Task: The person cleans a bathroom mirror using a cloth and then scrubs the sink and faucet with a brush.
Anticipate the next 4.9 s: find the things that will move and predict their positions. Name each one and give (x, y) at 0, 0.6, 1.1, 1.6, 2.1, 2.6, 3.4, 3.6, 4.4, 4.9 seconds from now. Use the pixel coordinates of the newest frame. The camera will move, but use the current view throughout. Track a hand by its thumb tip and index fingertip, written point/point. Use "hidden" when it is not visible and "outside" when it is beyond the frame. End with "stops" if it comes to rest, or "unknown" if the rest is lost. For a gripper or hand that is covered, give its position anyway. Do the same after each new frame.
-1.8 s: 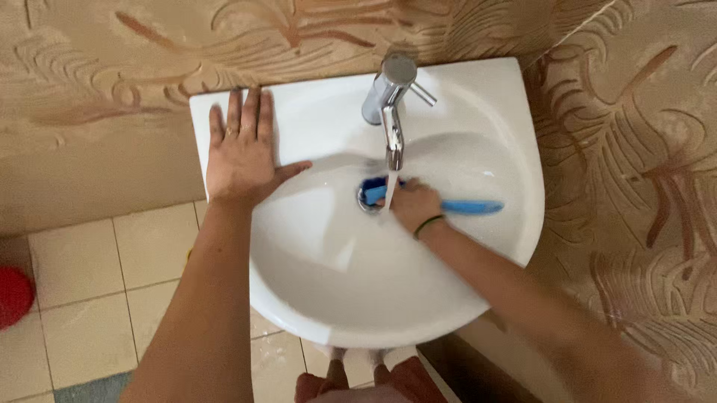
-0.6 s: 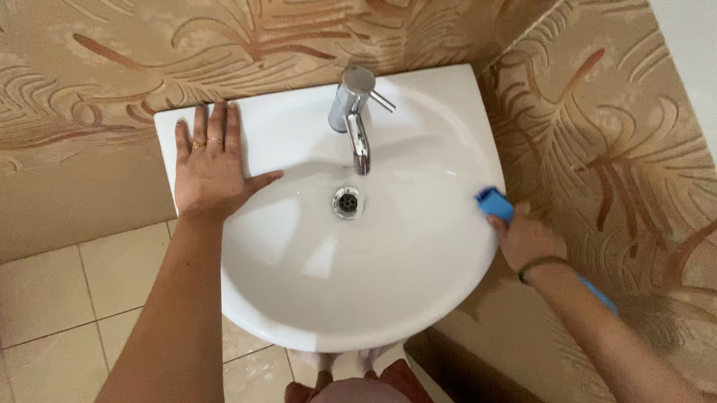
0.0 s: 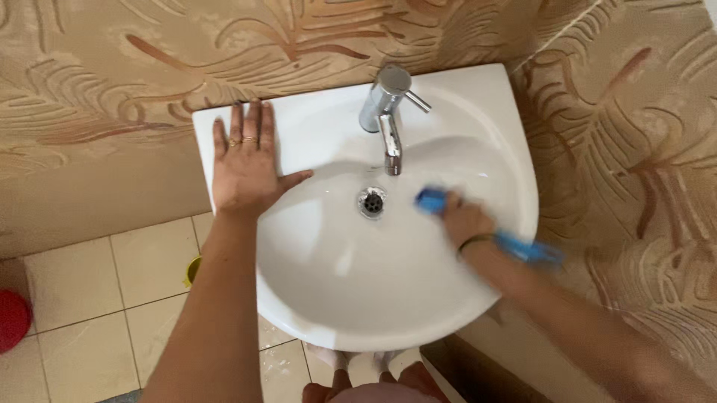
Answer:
blue scrub brush: (488, 231) (430, 209) (397, 231) stops
left hand: (313, 173)/(263, 104) (314, 180)/(264, 109) (319, 181)/(269, 113) (319, 183)/(268, 113) (319, 184)/(267, 115) (317, 182)/(266, 114) (317, 187)/(267, 118) (323, 153)/(286, 114) (356, 175)/(371, 180) (403, 176)/(406, 179)
right hand: (430, 217)/(455, 207) (376, 207)/(394, 193) (414, 190)/(397, 197) (463, 127)/(436, 139) (511, 63)/(521, 65) (433, 92)/(478, 68) (420, 198)/(404, 195) (409, 175)/(382, 174) (389, 141)/(393, 67) (386, 143)/(394, 70)

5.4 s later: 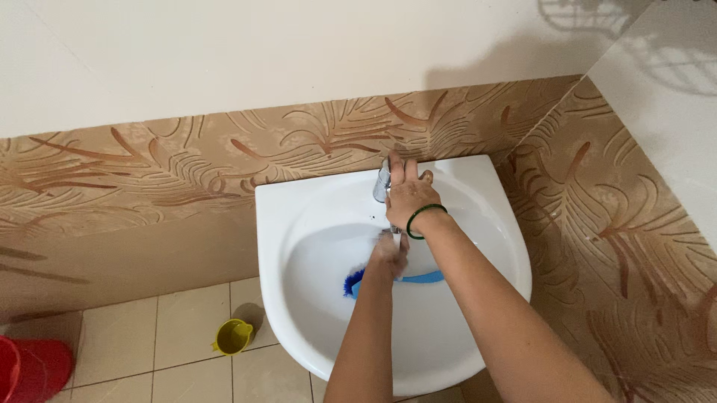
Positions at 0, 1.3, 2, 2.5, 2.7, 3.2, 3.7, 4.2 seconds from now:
left hand: (401, 231)/(401, 231) (322, 298)/(324, 290) (311, 280)/(300, 256) (298, 236)/(262, 215) (300, 235)/(261, 214) (316, 203)/(288, 176) (368, 216)/(378, 212) (400, 233)/(401, 226)
right hand: (388, 202)/(395, 151) (420, 208)/(394, 208) (424, 239)/(403, 238) (390, 236)/(365, 233) (363, 189)/(339, 189) (417, 247)/(399, 239) (409, 226)/(382, 230) (325, 210)/(326, 187)

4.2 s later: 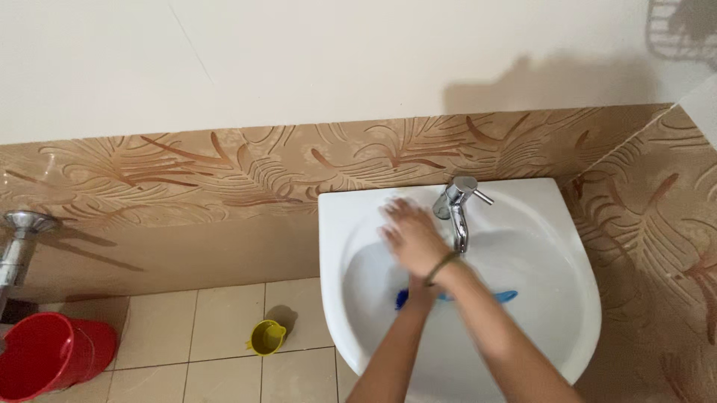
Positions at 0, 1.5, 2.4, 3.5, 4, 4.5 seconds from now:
blue scrub brush: (448, 297) (448, 297) (459, 325) (388, 338) (463, 310) (467, 317)
left hand: (450, 260)/(451, 253) (442, 274)/(449, 275) (335, 282)/(335, 247) (274, 279)/(277, 270) (341, 286)/(302, 247) (344, 275)/(319, 242)
right hand: (381, 232)/(382, 209) (496, 220)/(459, 224) (425, 314)/(412, 295) (342, 340)/(347, 306) (430, 268)/(435, 276) (418, 285)/(434, 272)

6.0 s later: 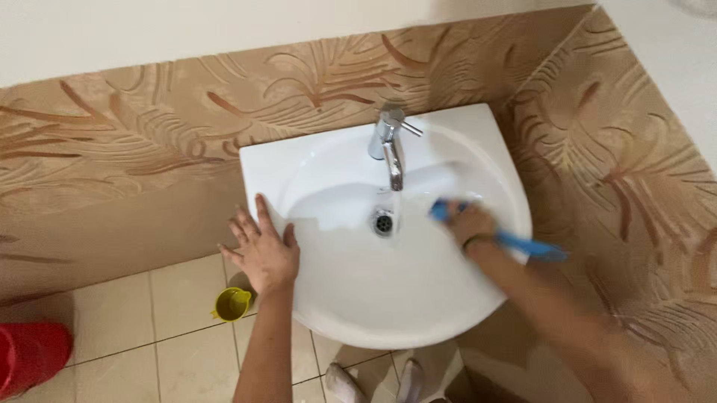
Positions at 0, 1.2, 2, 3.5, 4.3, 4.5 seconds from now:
blue scrub brush: (497, 235) (475, 228) (436, 237) (424, 229) stops
right hand: (446, 218)/(454, 198) (426, 212)/(433, 203) (403, 224)/(409, 211) (431, 198)/(412, 191) (433, 165)/(420, 166) (420, 186)/(402, 186)

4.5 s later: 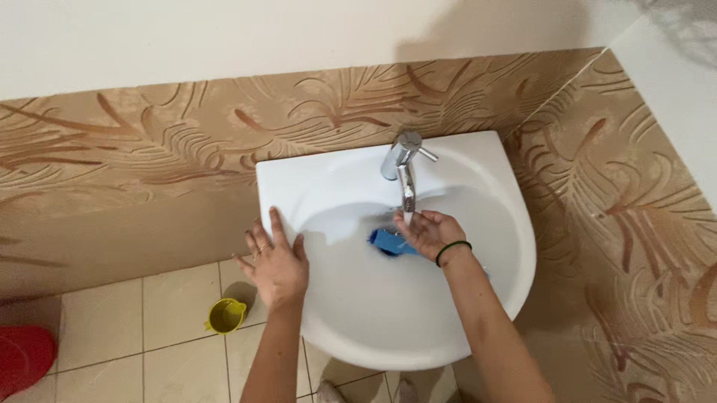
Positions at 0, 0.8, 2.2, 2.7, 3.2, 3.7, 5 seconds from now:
left hand: (300, 235)/(269, 209) (297, 231)/(268, 205) (286, 224)/(262, 200) (269, 268)/(254, 263) (264, 266)/(239, 262) (290, 265)/(253, 248) (288, 267)/(256, 248)
right hand: (423, 212)/(406, 211) (489, 123)/(487, 135) (406, 217)/(384, 219) (307, 268)/(316, 279) (335, 362)/(350, 332) (495, 299)/(507, 285) (478, 247)/(468, 223)

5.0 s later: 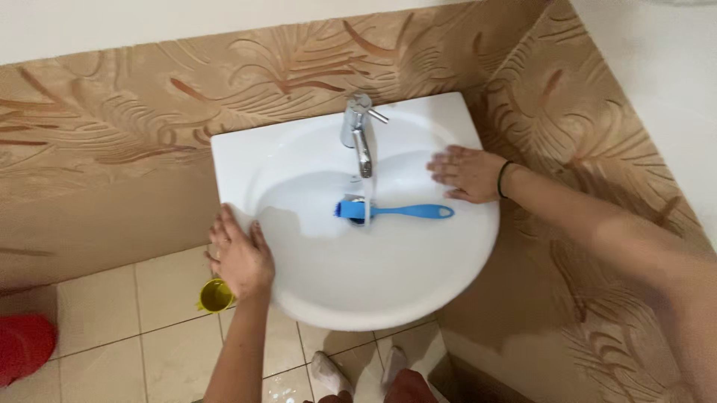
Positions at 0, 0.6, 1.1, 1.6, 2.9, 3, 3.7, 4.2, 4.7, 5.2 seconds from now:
blue scrub brush: (393, 210) (384, 230) (333, 230) (395, 228) (411, 220) (403, 236) (417, 202) (410, 201) (399, 226) (429, 159)
chrome faucet lever handle: (374, 113) (374, 113) (374, 113) (374, 113) (374, 113) (374, 113) (374, 113) (348, 103) (349, 126) (349, 126)
left hand: (257, 225)/(224, 208) (258, 223)/(229, 207) (260, 219)/(228, 202) (257, 218)/(226, 201) (319, 228)/(319, 209) (347, 203)/(346, 195) (360, 188)/(359, 183) (355, 110)/(339, 125) (287, 208)/(267, 168) (278, 225)/(255, 188)
right hand: (442, 197)/(434, 177) (435, 279)/(435, 261) (375, 207)/(376, 223) (389, 230)/(380, 218) (359, 212)/(376, 209) (349, 240)/(366, 235) (364, 206)/(383, 195) (357, 203)/(382, 198) (358, 232)/(365, 216) (383, 139)/(400, 143)

